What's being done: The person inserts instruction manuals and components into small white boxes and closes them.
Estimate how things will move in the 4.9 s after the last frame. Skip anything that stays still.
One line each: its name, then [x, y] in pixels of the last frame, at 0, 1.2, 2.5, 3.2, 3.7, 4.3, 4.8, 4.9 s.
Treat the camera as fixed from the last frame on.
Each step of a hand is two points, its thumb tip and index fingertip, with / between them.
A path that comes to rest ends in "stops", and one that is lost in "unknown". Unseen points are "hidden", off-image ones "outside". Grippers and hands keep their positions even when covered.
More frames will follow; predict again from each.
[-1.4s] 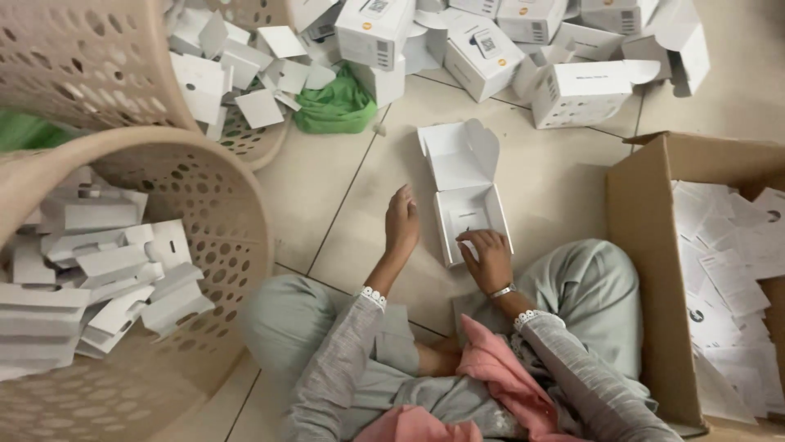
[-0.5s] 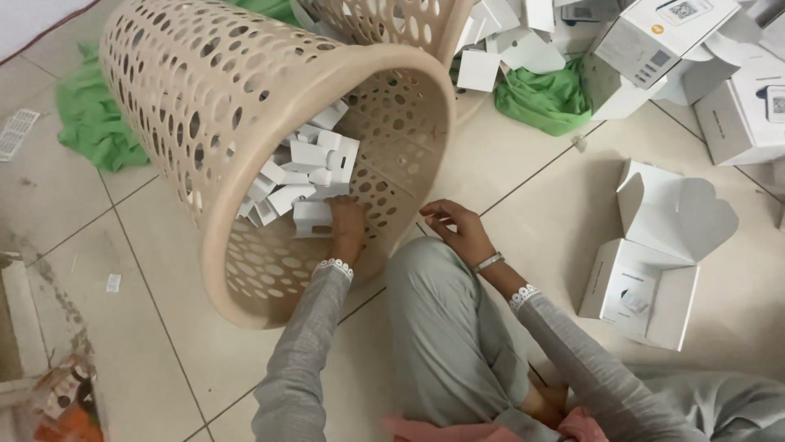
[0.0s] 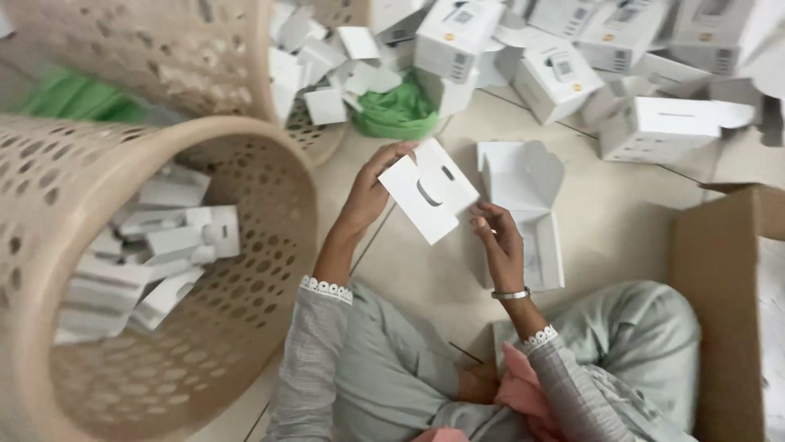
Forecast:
white product box with hinged lid: [525, 227] [518, 225] [511, 205] stops
white cardboard insert with slot: [428, 190] [532, 247] [511, 229] [511, 229] [511, 229] [511, 229] [511, 229] hidden
white cardboard insert with round hole: [325, 106] [325, 106] [325, 106] [325, 106] [334, 137] [365, 139] [476, 219] [510, 235]
beige perforated laundry basket: [196, 61] [196, 61] [189, 69] [209, 83] [239, 56] stops
left hand: [409, 171]/[415, 158] [495, 261]/[516, 249] [308, 168]/[300, 148] [311, 191]/[306, 175] [345, 158]/[309, 116] [371, 160]/[339, 153] [439, 186]/[432, 172] [477, 185]/[474, 169]
right hand: [479, 221]/[480, 205] [535, 236]/[527, 214] [433, 239]/[410, 206] [429, 249]/[409, 198] [426, 239]/[417, 203] [427, 243]/[421, 207] [513, 216]/[505, 204] [578, 188]/[559, 182]

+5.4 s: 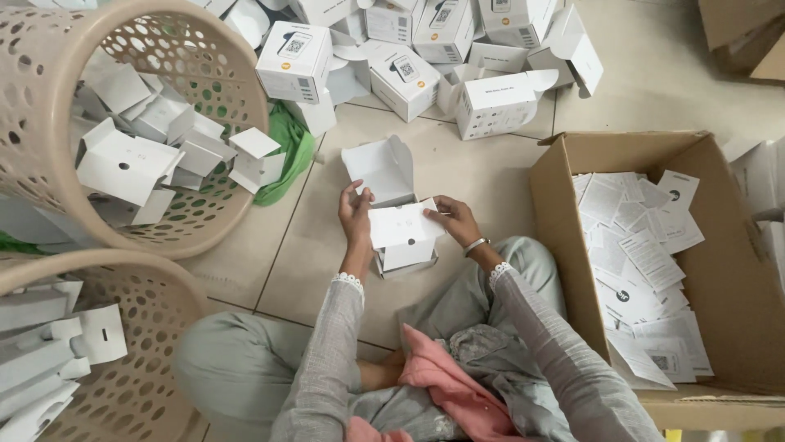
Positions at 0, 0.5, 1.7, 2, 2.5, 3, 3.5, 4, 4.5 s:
white product box with hinged lid: [390, 203] [390, 203] [379, 203] [377, 203] [383, 206] [389, 208] [388, 208] [395, 220] [392, 215]
white cardboard insert with round hole: [404, 230] [398, 236] [391, 236] [387, 232] [387, 229] [389, 232] [386, 230] [395, 235] [390, 237]
left hand: [369, 189]/[363, 181] [371, 194]/[367, 189] [382, 221]/[387, 213] [380, 220]/[386, 210] [370, 213]/[355, 200] [372, 213]/[362, 199] [373, 211]/[362, 201] [382, 223]/[370, 206] [341, 190]/[372, 186]
right hand: [426, 213]/[425, 207] [423, 216]/[415, 206] [404, 221]/[397, 206] [395, 227]/[396, 197] [413, 248]/[397, 214] [405, 253]/[393, 213] [402, 243]/[392, 207] [415, 254]/[402, 221] [412, 249]/[396, 226]

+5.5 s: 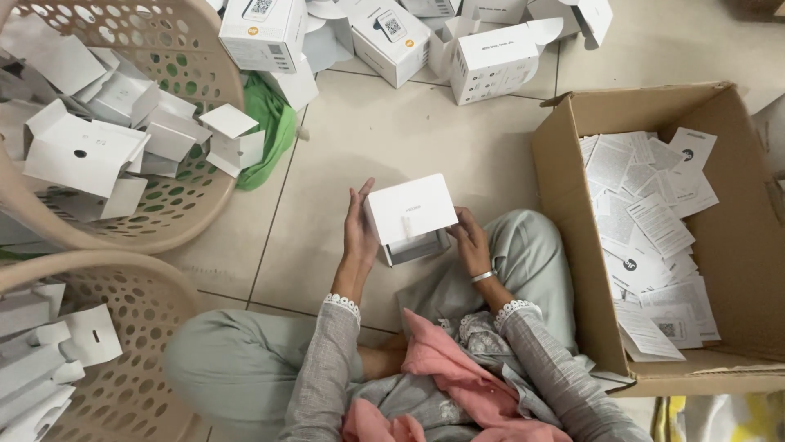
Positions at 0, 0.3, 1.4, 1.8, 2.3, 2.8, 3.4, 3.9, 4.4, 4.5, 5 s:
white product box with hinged lid: [411, 219] [410, 219] [391, 224] [397, 206] [386, 200] [439, 186] outside outside outside stops
left hand: [350, 191]/[372, 180] [357, 189]/[374, 179] [352, 211]/[370, 205] [353, 170]/[361, 181] [366, 194]/[354, 180] [418, 182]/[428, 177] outside outside [675, 273]/[675, 229] [610, 215]/[606, 176] [479, 144]/[466, 112]
right hand: [455, 222]/[446, 214] [455, 220]/[443, 212] [408, 203]/[399, 205] [407, 159]/[408, 171] [400, 189]/[406, 158] [479, 198]/[490, 175] outside outside outside [662, 248]/[673, 238] [464, 192]/[480, 161]

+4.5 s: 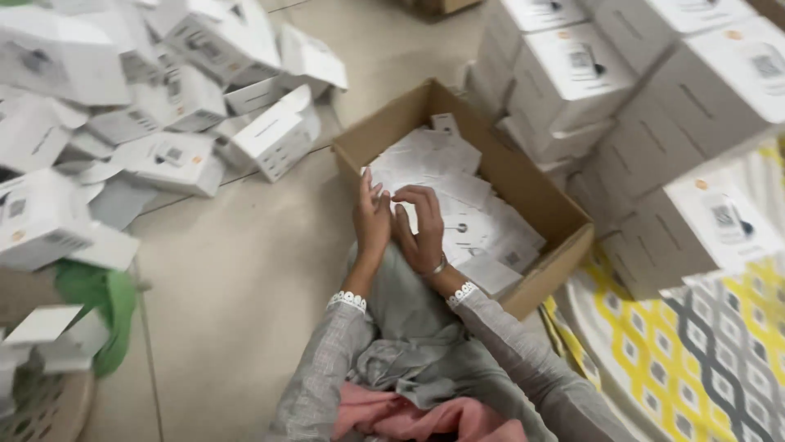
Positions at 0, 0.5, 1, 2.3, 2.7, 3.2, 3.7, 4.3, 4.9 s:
white product box with hinged lid: [275, 139] [275, 139] [287, 131] [224, 260] [248, 261] [248, 277] stops
left hand: [388, 195]/[368, 170] [283, 196]/[256, 179] [278, 161]/[258, 121] [217, 289]/[201, 293] [233, 291]/[223, 284] [344, 230]/[338, 211] [436, 189]/[429, 195] [429, 182]/[426, 186] [432, 168]/[437, 168]
right hand: [399, 207]/[398, 197] [299, 238]/[295, 207] [306, 190]/[324, 172] [251, 307]/[244, 276] [285, 329]/[267, 305] [447, 184]/[450, 176] [445, 211]/[478, 184] [451, 176]/[453, 171] [465, 156]/[466, 155]

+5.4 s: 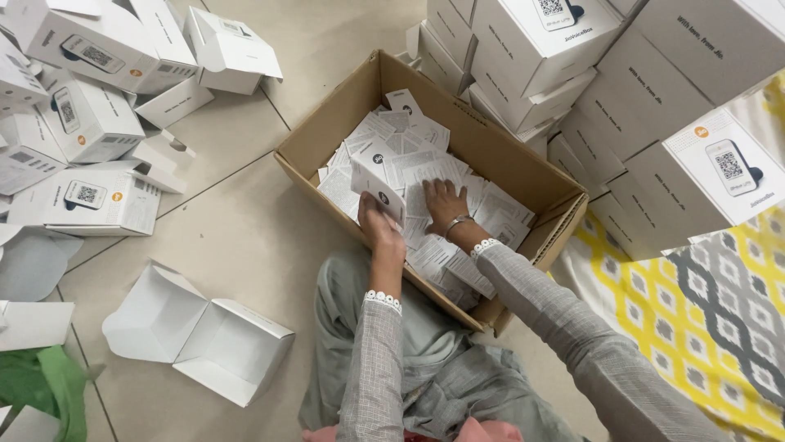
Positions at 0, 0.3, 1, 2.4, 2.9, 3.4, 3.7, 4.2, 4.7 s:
white instruction leaflets with round logo: [378, 194] [380, 198] [399, 184] [399, 184] [413, 196] [414, 197] [380, 228] [219, 353] [188, 393]
left hand: [364, 195]/[371, 184] [365, 196]/[374, 187] [369, 189]/[379, 184] [370, 189]/[376, 183] [391, 189]/[396, 181] [391, 194]/[385, 185] [355, 224]/[358, 209] [201, 355]/[207, 346] outside
right hand: [424, 227]/[425, 178] [434, 212]/[431, 198] [421, 174]/[418, 180] [423, 155]/[421, 151] [448, 240]/[462, 230] [452, 215]/[451, 211] [470, 203]/[467, 192] [235, 338]/[222, 326] [232, 422]/[215, 410]

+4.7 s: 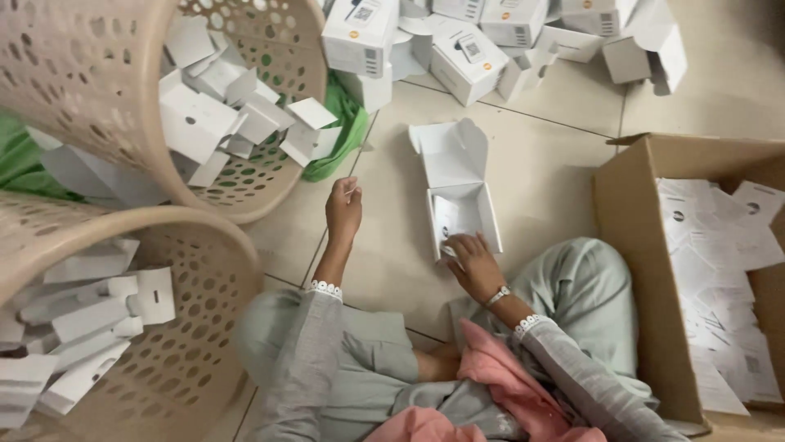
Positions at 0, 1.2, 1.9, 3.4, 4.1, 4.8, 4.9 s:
white instruction leaflets with round logo: [459, 221] [435, 234] hidden hidden hidden hidden hidden
folded white cardboard insert with slot: hidden [101, 277] [452, 203] [461, 221] [465, 225] [469, 230] [469, 230]
white cardboard insert with flaps: [310, 129] [310, 129] [310, 129] [310, 129] [328, 121] [393, 176] [410, 194]
left hand: [360, 188]/[356, 179] [129, 279]/[84, 290] [436, 208]/[453, 202] [446, 241]/[434, 218] [369, 174]/[354, 153] [359, 167]/[342, 149] [380, 171]/[367, 155]
right hand: [445, 262]/[444, 246] [184, 235]/[193, 212] [497, 230]/[510, 208] [470, 225]/[463, 219] [341, 147]/[365, 104] [404, 196]/[425, 178] [433, 214]/[450, 200]

